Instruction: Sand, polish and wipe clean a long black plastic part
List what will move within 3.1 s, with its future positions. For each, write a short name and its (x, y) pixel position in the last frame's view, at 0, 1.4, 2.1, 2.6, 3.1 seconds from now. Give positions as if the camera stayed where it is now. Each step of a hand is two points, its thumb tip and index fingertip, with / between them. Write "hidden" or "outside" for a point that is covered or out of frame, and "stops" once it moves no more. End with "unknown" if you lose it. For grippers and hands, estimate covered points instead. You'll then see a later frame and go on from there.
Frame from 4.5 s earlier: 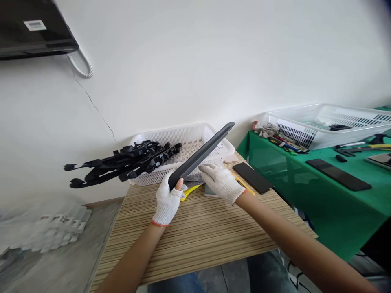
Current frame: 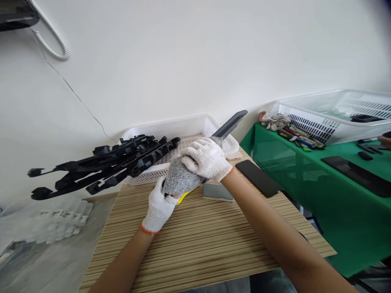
long black plastic part: (209, 146) (203, 149) (200, 151) stops
grey cleaning cloth: (185, 173) (186, 171) (190, 167) (202, 160) (224, 141)
left hand: (178, 191)/(171, 177) (165, 181)/(169, 175) (174, 184)/(167, 177) stops
right hand: (181, 159)/(184, 157) (178, 160)/(181, 154) (180, 157)/(184, 152) (192, 145)/(194, 141) (222, 127)/(229, 118)

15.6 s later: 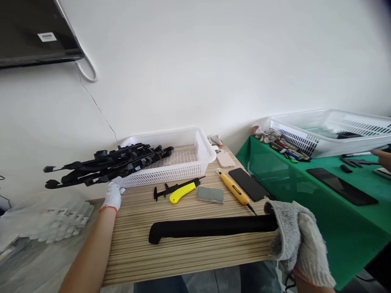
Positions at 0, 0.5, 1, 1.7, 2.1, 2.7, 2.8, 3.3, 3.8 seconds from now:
long black plastic part: (217, 226) (210, 223) (203, 217) (215, 226) (208, 228) (185, 220) (181, 227) (178, 228) (175, 209)
grey cleaning cloth: (287, 232) (275, 228) (260, 225) (272, 248) (251, 246) (220, 230) (217, 235) (237, 233) (247, 184)
right hand: (297, 215)/(289, 207) (281, 208)/(279, 205) (265, 203)/(260, 200) (266, 226)/(261, 224) (242, 222)/(247, 233) (208, 210)/(214, 217) (207, 213)/(213, 221) (230, 221)/(217, 209) (251, 170)/(251, 165)

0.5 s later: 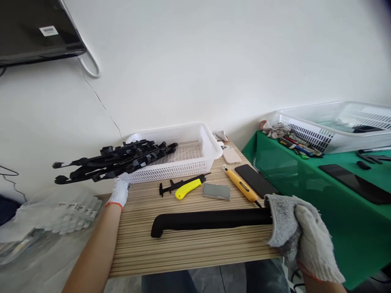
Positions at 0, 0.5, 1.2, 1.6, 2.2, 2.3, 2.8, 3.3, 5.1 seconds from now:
long black plastic part: (217, 219) (209, 214) (223, 223) (216, 224) (192, 217) (187, 223) (185, 224) (182, 205) (200, 212)
grey cleaning cloth: (286, 225) (269, 222) (283, 247) (261, 243) (228, 227) (225, 232) (246, 230) (256, 181) hidden
right hand: (294, 206)/(290, 202) (275, 200)/(270, 197) (278, 224)/(271, 222) (251, 220)/(257, 230) (216, 207)/(221, 214) (215, 210)/(221, 218) (239, 218)/(224, 206) (261, 166)/(260, 161) unknown

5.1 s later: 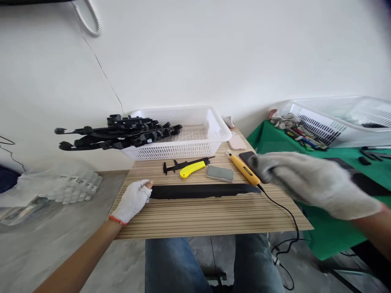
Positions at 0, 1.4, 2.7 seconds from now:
long black plastic part: (202, 190) (192, 192) (196, 190)

